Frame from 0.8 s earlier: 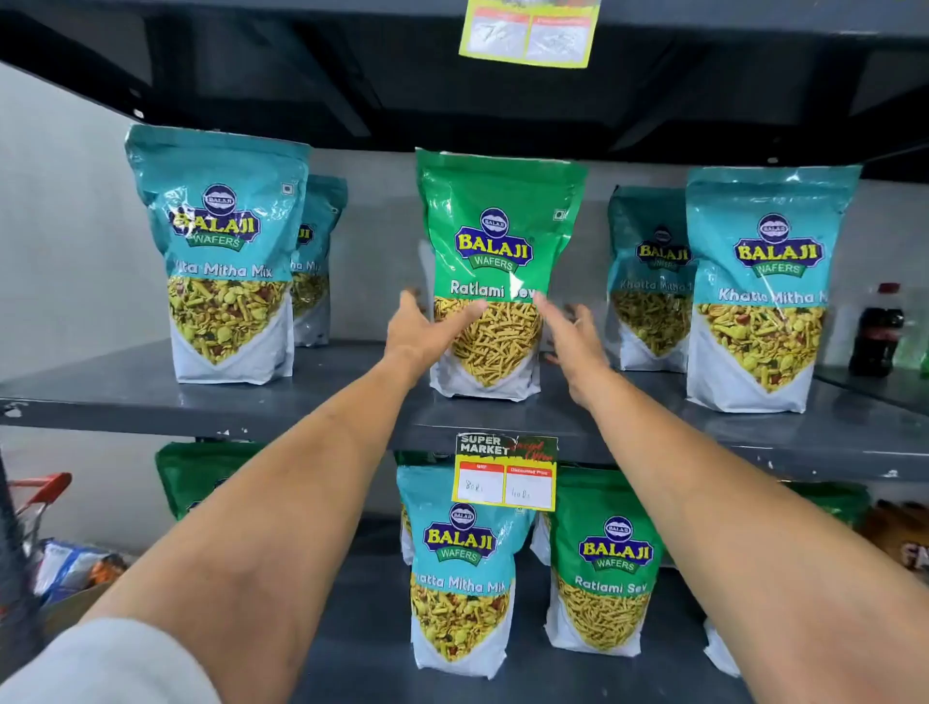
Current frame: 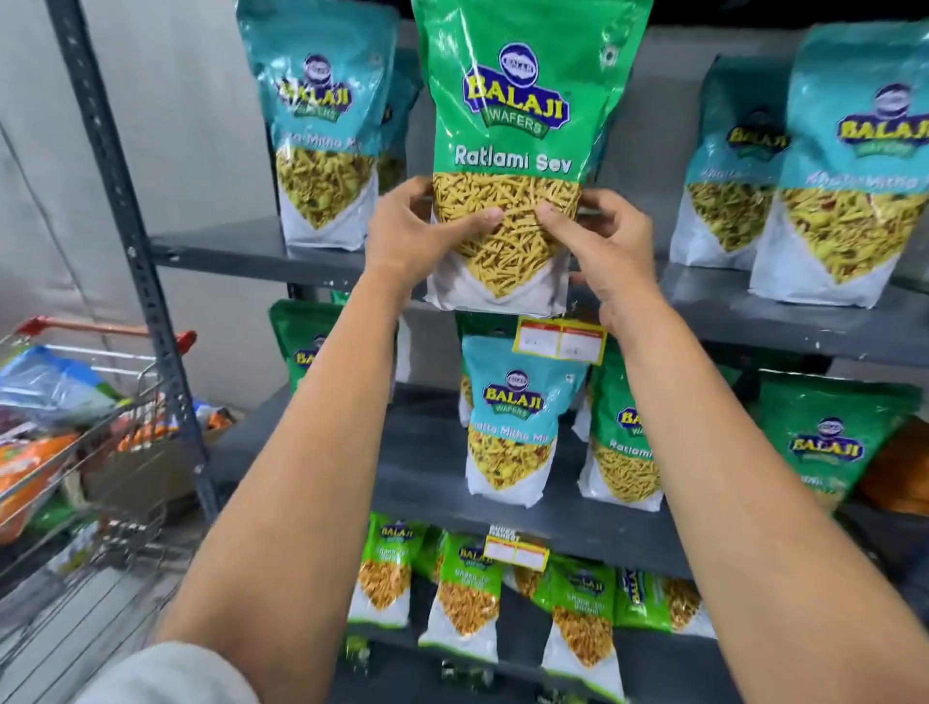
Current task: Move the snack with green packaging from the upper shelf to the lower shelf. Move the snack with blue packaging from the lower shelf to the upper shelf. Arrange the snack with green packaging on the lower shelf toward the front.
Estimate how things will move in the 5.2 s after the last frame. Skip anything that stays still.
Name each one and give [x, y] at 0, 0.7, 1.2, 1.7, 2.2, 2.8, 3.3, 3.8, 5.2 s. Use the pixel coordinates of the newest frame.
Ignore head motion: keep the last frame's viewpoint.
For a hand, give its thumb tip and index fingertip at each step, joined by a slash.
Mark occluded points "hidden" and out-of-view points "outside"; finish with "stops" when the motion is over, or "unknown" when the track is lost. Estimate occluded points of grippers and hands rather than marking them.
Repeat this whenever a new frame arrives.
green Balaji Ratlami Sev pouch: [512, 138] [385, 384] [398, 383] [403, 393] [403, 393] [403, 393] [403, 393] [403, 393] [421, 390]
blue Balaji Khatta Mitha Mix pouch: [514, 417] [514, 417] [514, 417] [514, 406] [522, 443] [534, 312] [567, 117] [562, 149] hidden
left hand: [501, 214]/[465, 196] [385, 449]/[365, 407] [395, 444]/[366, 424] [503, 475]/[475, 442] [508, 526]/[483, 481] [520, 432]/[471, 377] [550, 203]/[514, 187] [545, 219]/[519, 196] [411, 454]/[385, 423]
right hand: [536, 205]/[554, 203] [403, 442]/[423, 418] [419, 445]/[436, 433] [518, 474]/[558, 453] [534, 522]/[552, 496] [560, 423]/[578, 388] [585, 200]/[600, 195] [576, 215]/[594, 210] [425, 461]/[449, 432]

